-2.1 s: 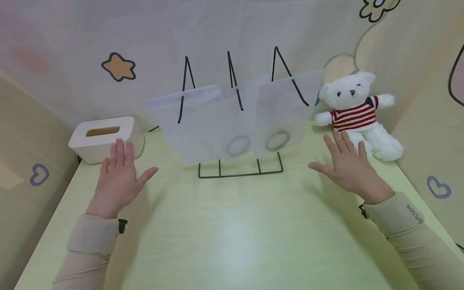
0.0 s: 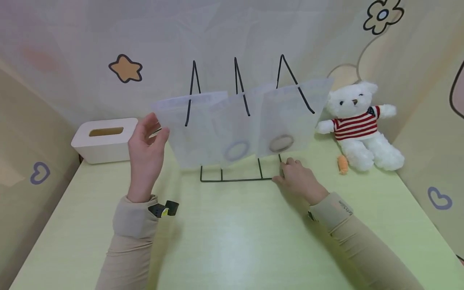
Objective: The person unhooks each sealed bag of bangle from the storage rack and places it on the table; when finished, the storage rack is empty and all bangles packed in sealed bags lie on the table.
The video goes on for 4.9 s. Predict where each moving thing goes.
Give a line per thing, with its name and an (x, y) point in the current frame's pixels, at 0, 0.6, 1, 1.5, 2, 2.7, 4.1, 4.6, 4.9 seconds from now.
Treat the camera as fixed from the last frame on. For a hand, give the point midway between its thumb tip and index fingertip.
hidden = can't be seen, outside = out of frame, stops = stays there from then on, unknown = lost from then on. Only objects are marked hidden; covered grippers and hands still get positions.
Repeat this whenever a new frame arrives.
sealed bag with white bangle: (193, 132) (192, 132) (193, 131) (193, 132) (193, 132) (192, 136) (191, 142) (189, 147) (188, 151)
left hand: (168, 123) (166, 123) (168, 125) (169, 125) (169, 125) (169, 125) (165, 128) (163, 130) (161, 132)

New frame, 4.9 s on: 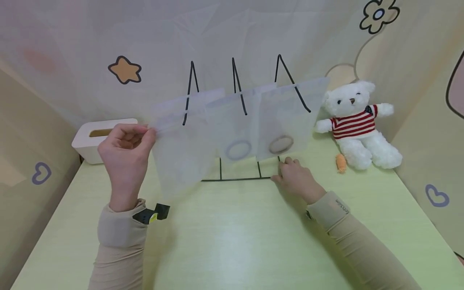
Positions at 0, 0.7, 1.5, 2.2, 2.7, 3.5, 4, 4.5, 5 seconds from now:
sealed bag with white bangle: (186, 151) (183, 155) (182, 159) (181, 160) (180, 162) (166, 174) (149, 183) (143, 185) (132, 189)
left hand: (159, 131) (156, 135) (154, 139) (153, 142) (151, 143) (140, 148) (121, 155) (113, 157) (96, 160)

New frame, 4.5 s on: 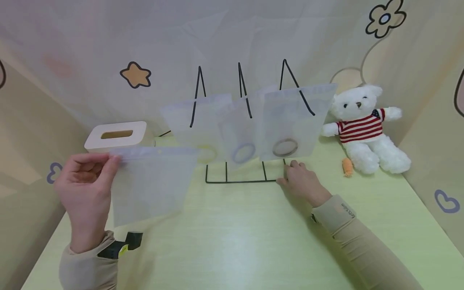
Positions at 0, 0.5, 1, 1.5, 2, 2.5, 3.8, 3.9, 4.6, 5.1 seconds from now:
sealed bag with white bangle: hidden hidden (145, 188) (153, 195) (152, 212) (145, 226) (142, 235) (142, 235) (153, 233) (153, 233)
left hand: (124, 157) (108, 159) (107, 160) (118, 168) (123, 179) (121, 185) (123, 191) (122, 191) (122, 189) (122, 173)

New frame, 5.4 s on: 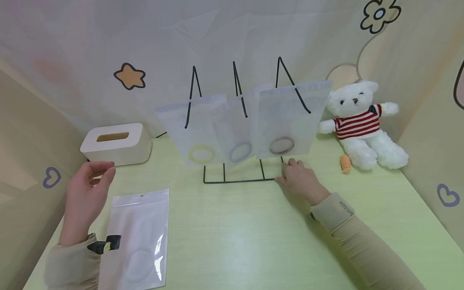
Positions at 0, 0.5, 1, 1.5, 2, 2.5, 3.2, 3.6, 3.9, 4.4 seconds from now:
left hand: (122, 165) (121, 147) (134, 139) (152, 132) (166, 130) (170, 127) (171, 125) (177, 127) stops

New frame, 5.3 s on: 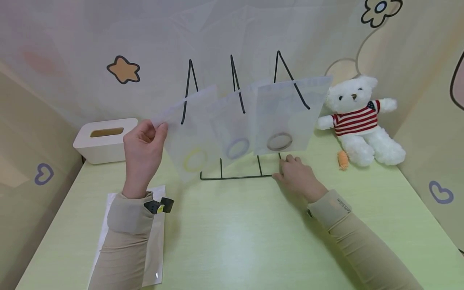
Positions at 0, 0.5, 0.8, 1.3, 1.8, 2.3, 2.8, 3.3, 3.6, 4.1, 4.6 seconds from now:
sealed bag with yellow bangle: (188, 134) (189, 135) (189, 137) (189, 138) (187, 142) (186, 144) (184, 146) (184, 147) (182, 148) (183, 150) (183, 153)
left hand: (174, 126) (175, 126) (175, 129) (174, 130) (173, 132) (172, 134) (170, 137) (169, 139) (168, 140) (168, 143) (167, 145)

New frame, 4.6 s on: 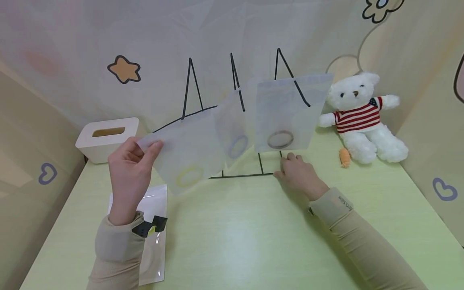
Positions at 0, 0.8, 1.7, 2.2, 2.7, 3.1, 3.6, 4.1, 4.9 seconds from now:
sealed bag with yellow bangle: (183, 152) (183, 164) (185, 166) (185, 168) (186, 171) (190, 187) (195, 200) (195, 211) (195, 226)
left hand: (167, 144) (167, 155) (165, 158) (166, 154) (168, 156) (172, 163) (182, 173) (186, 181) (185, 191)

